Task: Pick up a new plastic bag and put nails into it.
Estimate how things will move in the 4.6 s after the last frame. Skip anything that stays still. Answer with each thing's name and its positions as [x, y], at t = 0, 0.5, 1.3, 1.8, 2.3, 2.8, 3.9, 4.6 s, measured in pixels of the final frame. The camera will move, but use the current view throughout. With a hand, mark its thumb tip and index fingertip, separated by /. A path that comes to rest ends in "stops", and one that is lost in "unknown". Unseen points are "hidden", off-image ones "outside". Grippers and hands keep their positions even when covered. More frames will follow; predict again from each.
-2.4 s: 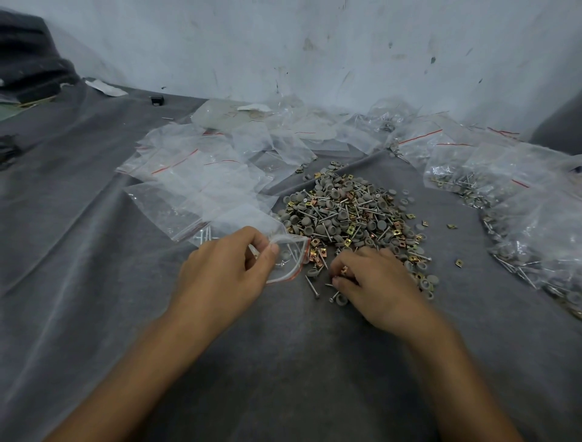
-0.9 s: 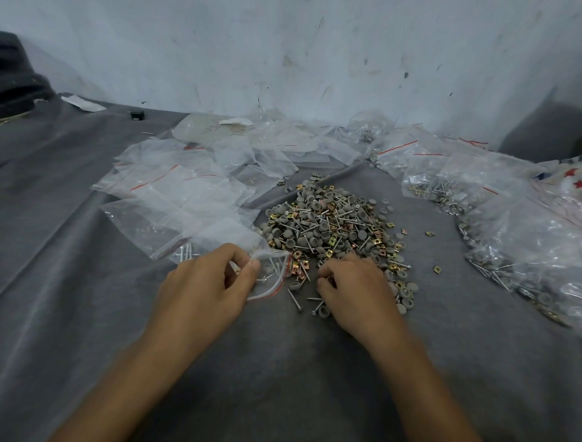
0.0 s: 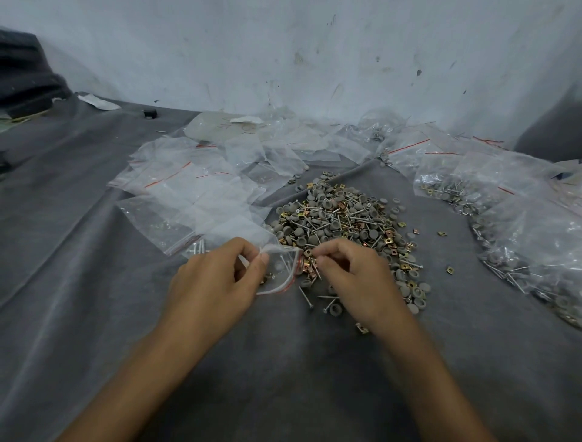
right hand: [321, 257]/[310, 255] [332, 281]/[330, 282] [305, 268]/[307, 268] [285, 266]/[282, 269] [324, 284]/[323, 286] [329, 310]/[337, 307] [324, 244]/[325, 242] [312, 232]/[302, 230]

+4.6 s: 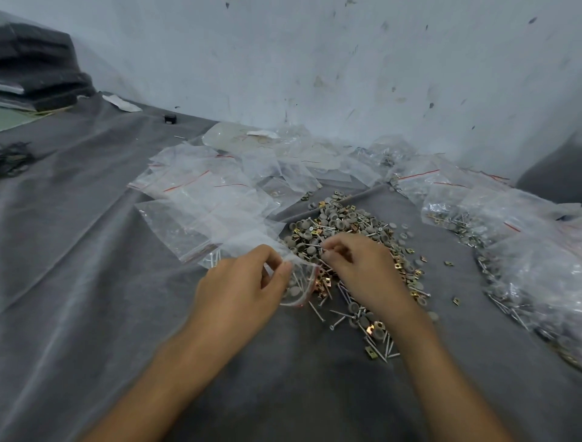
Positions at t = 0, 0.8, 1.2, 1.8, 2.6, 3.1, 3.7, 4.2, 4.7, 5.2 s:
clear zip bag with red seal strip: [289, 277] [292, 278] [287, 273] [283, 271] [289, 273] [343, 338] [335, 341] [338, 393] [337, 379] [367, 354]
left hand: [289, 262]/[276, 273] [294, 262]/[280, 276] [281, 254]/[271, 268] [278, 253]/[268, 270] [298, 308]/[287, 279] [325, 326]/[332, 288] [319, 304]/[321, 297] [325, 333]/[339, 308] [332, 311]/[342, 297] [327, 293]/[334, 284]
right hand: [327, 252]/[318, 249] [329, 257]/[333, 259] [312, 268]/[307, 263] [315, 262]/[316, 260] [314, 248]/[297, 229] [373, 259]/[361, 258] [333, 297]/[328, 267] [337, 318]/[342, 311] [377, 308]/[392, 312] [446, 309]/[453, 314]

